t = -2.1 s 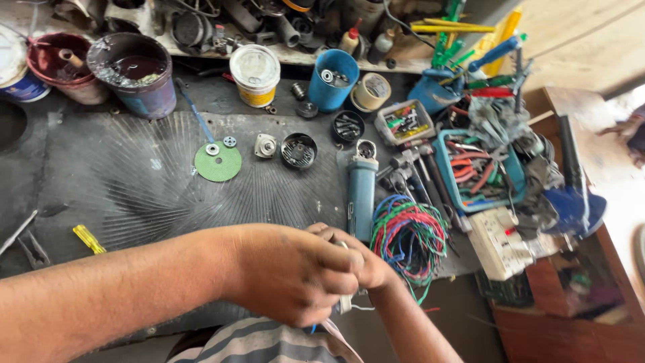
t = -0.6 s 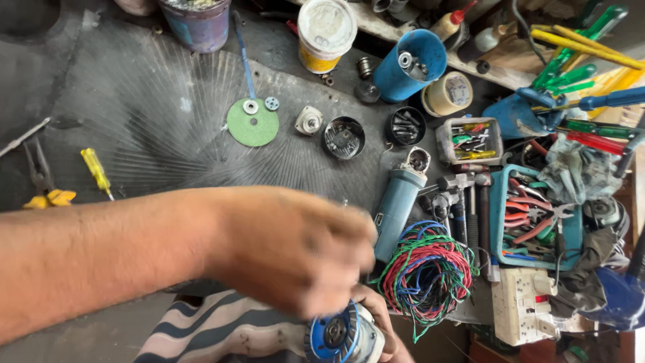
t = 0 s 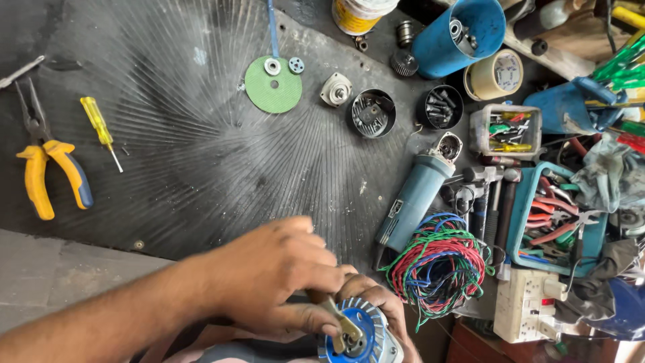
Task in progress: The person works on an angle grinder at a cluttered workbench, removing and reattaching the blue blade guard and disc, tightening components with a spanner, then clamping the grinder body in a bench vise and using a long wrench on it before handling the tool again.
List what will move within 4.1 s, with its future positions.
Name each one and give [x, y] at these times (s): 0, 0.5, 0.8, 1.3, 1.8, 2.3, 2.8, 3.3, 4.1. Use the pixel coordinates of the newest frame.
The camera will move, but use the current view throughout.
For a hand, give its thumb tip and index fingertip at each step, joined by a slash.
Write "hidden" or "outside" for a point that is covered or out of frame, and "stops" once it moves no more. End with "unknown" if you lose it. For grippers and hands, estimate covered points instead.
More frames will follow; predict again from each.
angle grinder with blue disc: [361, 335] [366, 326] [358, 314] [347, 319] [342, 318] [305, 322] [283, 345] [273, 293] [265, 320]
flat brass-coloured pin spanner: [338, 318] [338, 310] [331, 319] [318, 310] [311, 307] [262, 313] [246, 335] outside outside
left hand: [337, 347]/[329, 303] [347, 322]/[326, 300] [330, 328]/[299, 312] [318, 315]/[310, 282] [300, 323]/[305, 292] [272, 344]/[274, 258] outside/[274, 293] [227, 362]/[246, 321] outside/[223, 340]
right hand: [392, 344]/[357, 306] [406, 353]/[365, 302] [406, 351]/[363, 302] [393, 352]/[351, 296] [366, 339]/[338, 296] [331, 340]/[303, 296] outside/[294, 326] [248, 356]/[244, 352] outside

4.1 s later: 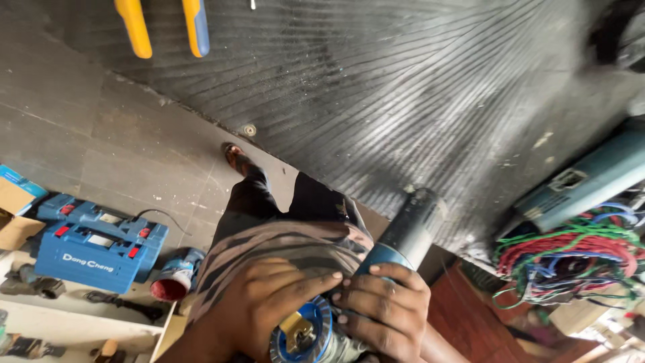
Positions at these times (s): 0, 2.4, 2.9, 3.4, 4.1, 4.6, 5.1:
angle grinder with blue disc: [383, 264] hidden [530, 265] [505, 264] [474, 263] [457, 252] [443, 254]
flat brass-coloured pin spanner: [291, 326] hidden hidden hidden outside [461, 343] [434, 350]

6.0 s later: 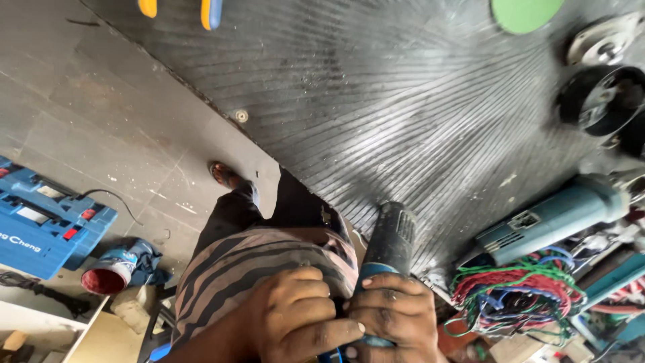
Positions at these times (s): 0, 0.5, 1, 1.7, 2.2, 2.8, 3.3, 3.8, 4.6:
angle grinder with blue disc: [383, 267] [367, 275] [411, 265] [506, 257] [267, 222] outside hidden outside outside
flat brass-coloured pin spanner: [327, 354] [282, 353] outside [391, 90] [366, 105] stops
left hand: [333, 335]/[349, 319] [306, 345]/[332, 310] outside/[438, 347] [392, 144]/[382, 54] [103, 268]/outside unknown
right hand: [355, 349]/[355, 346] [332, 340]/[329, 340] outside/[439, 332] [510, 294]/[458, 220] [393, 219]/[238, 237] outside unknown

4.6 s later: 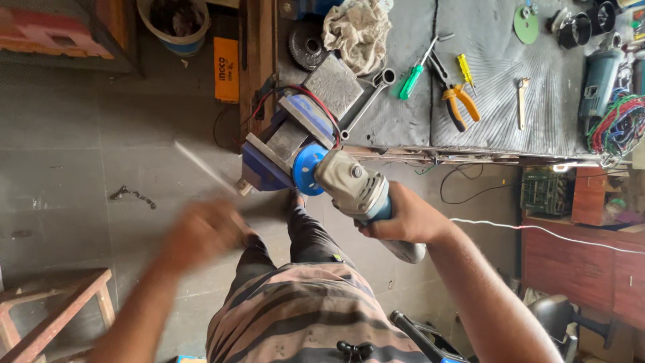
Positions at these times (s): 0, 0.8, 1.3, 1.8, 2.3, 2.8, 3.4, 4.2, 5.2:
angle grinder with blue disc: [371, 202] [364, 194] [358, 195] [358, 194] [361, 193] [360, 199] [352, 194] [346, 190] [326, 215]
steel handle of blue bench vise: [212, 169] [214, 205] [269, 220] [245, 207] [270, 227] [215, 181] [194, 169] [248, 204] hidden
left hand: [271, 204]/[270, 172] [268, 216]/[264, 215] [295, 231]/[296, 210] [279, 175]/[278, 177] [327, 257]/[336, 214] [162, 114]/[196, 137] [113, 65]/[144, 107] [177, 149]/[210, 184] [314, 168]/[290, 133]
right hand: [366, 235]/[356, 216] [365, 226]/[355, 203] [360, 227]/[352, 194] [359, 229]/[351, 201] [360, 230]/[354, 200] [357, 233]/[352, 201] [352, 226]/[332, 184] [346, 202]/[330, 198] [322, 225]/[305, 221]

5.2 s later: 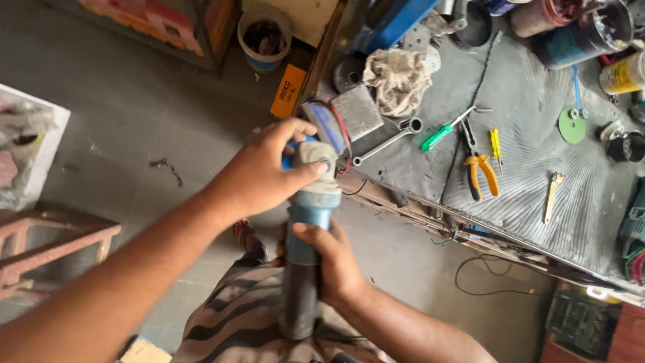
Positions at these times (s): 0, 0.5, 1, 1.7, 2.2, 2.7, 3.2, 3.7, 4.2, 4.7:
angle grinder with blue disc: [309, 220] [290, 225] [261, 216] [293, 224] [318, 228] [322, 222] [327, 222] [336, 219] [342, 125] [327, 91]
left hand: [313, 172]/[304, 136] [313, 170]/[309, 153] [311, 175]/[316, 154] [313, 171]/[310, 154] [314, 164]/[300, 156] [312, 166]/[299, 150] [306, 152]/[297, 139] [317, 157]/[306, 144] [301, 139]/[295, 148] [306, 131]/[289, 150]
right hand: [301, 226]/[290, 220] [277, 231]/[261, 220] [247, 221]/[230, 212] [282, 233]/[266, 233] [311, 227]/[295, 230] [338, 255]/[318, 266] [342, 201]/[337, 270] [350, 194]/[354, 265] [412, 125]/[377, 92] [341, 36]/[313, 21]

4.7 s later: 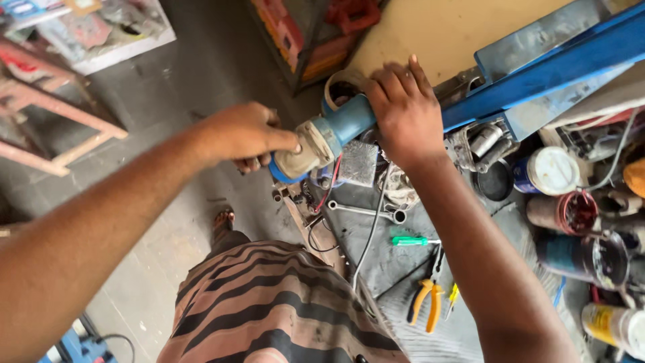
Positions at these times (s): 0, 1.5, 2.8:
angle grinder with blue disc: [338, 128] [350, 127] outside
left hand: [300, 141]/[280, 150] [253, 106]/[247, 143] outside
right hand: [375, 100]/[361, 73] [325, 129]/[386, 113] outside

